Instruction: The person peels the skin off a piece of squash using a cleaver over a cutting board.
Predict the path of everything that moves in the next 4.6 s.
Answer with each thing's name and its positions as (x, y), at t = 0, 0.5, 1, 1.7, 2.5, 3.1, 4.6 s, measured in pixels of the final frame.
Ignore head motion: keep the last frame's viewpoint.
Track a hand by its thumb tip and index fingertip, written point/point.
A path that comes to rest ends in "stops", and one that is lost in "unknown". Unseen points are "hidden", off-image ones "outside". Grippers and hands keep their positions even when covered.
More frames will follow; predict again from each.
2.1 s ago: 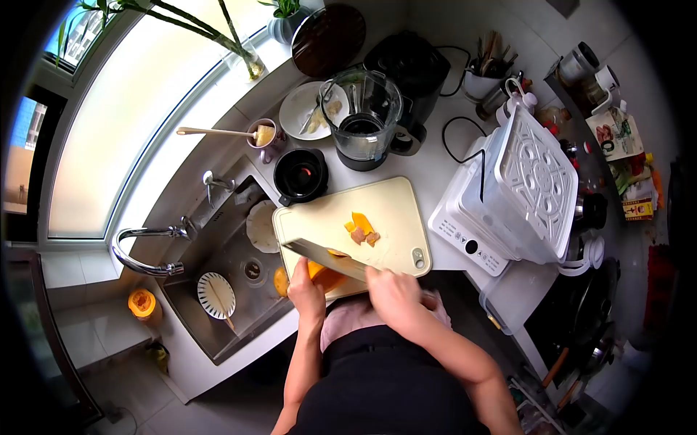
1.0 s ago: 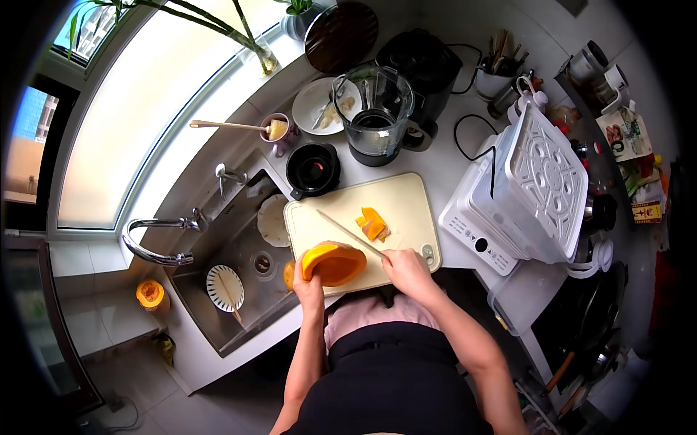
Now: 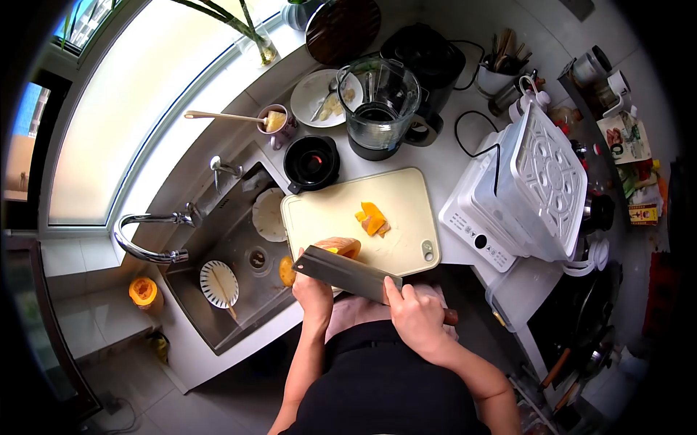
steel cleaver with wooden handle: (348, 274) (340, 254) (335, 254) (331, 236) (350, 247) (359, 270) (358, 235)
right hand: (396, 298)/(390, 279) (390, 283)/(384, 263) (380, 281)/(377, 265) (375, 262)/(375, 257) (390, 276)/(389, 267) (403, 297)/(401, 283) (392, 264)/(392, 263)

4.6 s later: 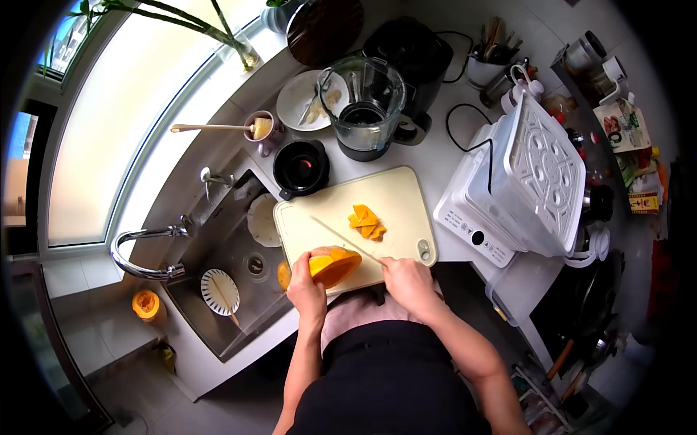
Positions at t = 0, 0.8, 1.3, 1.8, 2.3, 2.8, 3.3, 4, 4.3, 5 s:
steel cleaver with wooden handle: (351, 240) (341, 245) (341, 267) (338, 257) (328, 241) (346, 257) (351, 267) (347, 258) (324, 245) (339, 252)
left hand: (311, 278)/(308, 252) (299, 269)/(293, 251) (322, 270)/(311, 255) (326, 264)/(316, 255) (321, 260)/(317, 249) (312, 267)/(310, 249) (311, 268)/(310, 252) (311, 266)/(309, 249) (310, 268)/(308, 250) (306, 277)/(305, 254)
right hand: (387, 268)/(387, 266) (379, 272)/(378, 267) (384, 291)/(383, 277) (381, 279)/(380, 266) (372, 263)/(373, 263) (390, 279)/(392, 271) (397, 291)/(395, 280) (388, 279)/(388, 275) (368, 268)/(370, 268) (378, 274)/(379, 275)

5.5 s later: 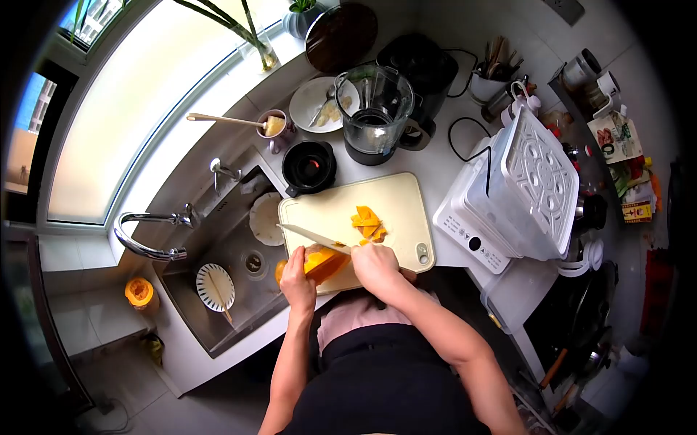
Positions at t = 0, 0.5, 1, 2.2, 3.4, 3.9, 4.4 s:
steel cleaver with wooden handle: (320, 239) (332, 247) (351, 235) (351, 262) (353, 259) (359, 258) (361, 245)
hollowed orange squash half: (323, 264) (324, 269) (323, 270) (330, 273) (333, 270) (337, 269) (328, 268)
left hand: (302, 272)/(301, 247) (303, 277)/(303, 253) (316, 282)/(298, 255) (338, 263)/(337, 247) (326, 266)/(323, 252) (326, 272)/(323, 254) (313, 279)/(306, 254)
right hand: (361, 259)/(362, 260) (371, 267)/(370, 269) (384, 261)/(381, 257) (393, 289)/(392, 272) (394, 283)/(394, 278) (398, 285)/(400, 287) (393, 268)/(391, 264)

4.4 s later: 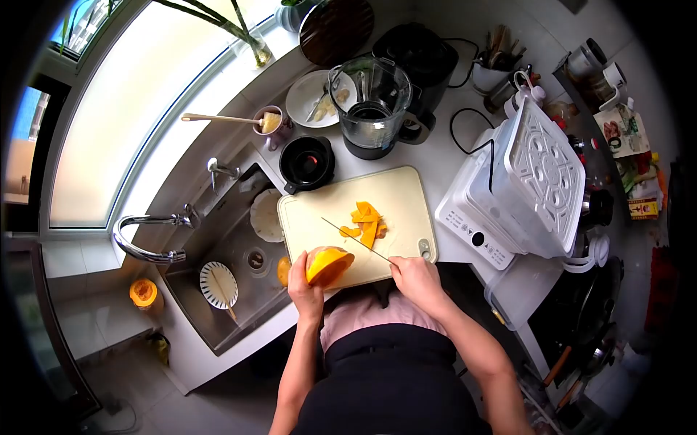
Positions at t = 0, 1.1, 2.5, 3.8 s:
steel cleaver with wooden handle: (360, 243) (359, 277) (331, 246) (350, 276)
left hand: (312, 278)/(305, 253) (324, 266)/(315, 247) (322, 268)/(321, 245) (315, 271)/(306, 251)
right hand: (393, 266)/(392, 262) (403, 299)/(400, 284) (371, 274)/(373, 274) (397, 299)/(394, 284)

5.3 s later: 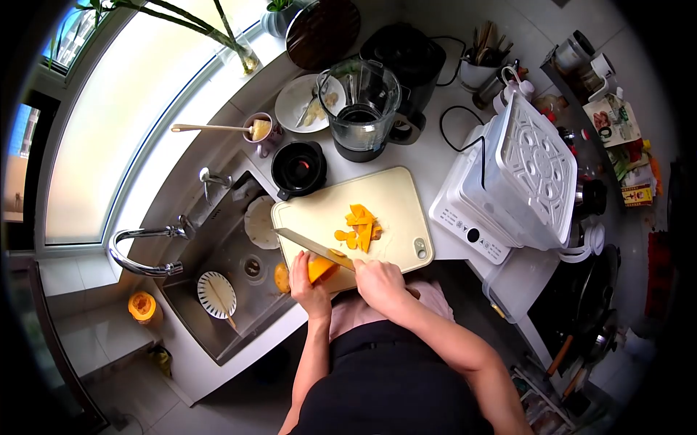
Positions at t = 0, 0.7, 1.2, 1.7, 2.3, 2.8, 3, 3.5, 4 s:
steel cleaver with wooden handle: (319, 249) (339, 255) (319, 244) (334, 246) (348, 248) (344, 241) (342, 240) (347, 228) (350, 232)
hollowed orange squash half: (319, 269) (319, 266) (320, 267) (315, 270) (330, 273) (325, 269) (325, 267) (324, 257) (330, 257)
left hand: (313, 274)/(308, 255) (310, 274)/(304, 255) (313, 272)/(306, 256) (305, 274)/(296, 259) (324, 272)/(327, 248) (355, 292)/(334, 266) (358, 283)/(337, 271) (338, 275)/(321, 256) (334, 279)/(340, 268)
right hand: (364, 274)/(365, 275) (381, 280)/(381, 281) (357, 266)/(359, 267) (366, 263)/(367, 264) (375, 269)/(379, 271) (372, 267)/(376, 272) (372, 265)/(376, 270) (374, 258)/(378, 263) (379, 259)/(384, 264)

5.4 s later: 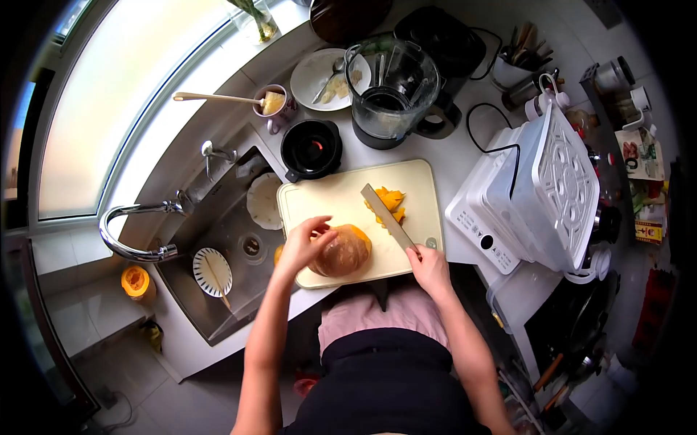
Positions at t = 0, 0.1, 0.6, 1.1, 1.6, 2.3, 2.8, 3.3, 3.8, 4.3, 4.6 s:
steel cleaver with wooden handle: (388, 216) (389, 219) (365, 251) (358, 248) (362, 245) (359, 231) (389, 254) (375, 251) (373, 252) (365, 251) (360, 253)
left hand: (337, 234)/(331, 219) (334, 250)/(314, 228) (359, 277)/(346, 251) (355, 274)/(359, 255) (356, 275)/(360, 254) (357, 277)/(364, 251) (358, 276)/(362, 250) (355, 276)/(357, 250) stops
right hand: (409, 249)/(412, 251) (412, 249)/(413, 251) (398, 285)/(398, 262) (395, 276)/(396, 259) (397, 271)/(398, 260) (391, 258)/(393, 254) (426, 278)/(424, 265) (416, 272)/(414, 259) (413, 276)/(412, 263) (404, 272)/(403, 260) (403, 274)/(400, 257)

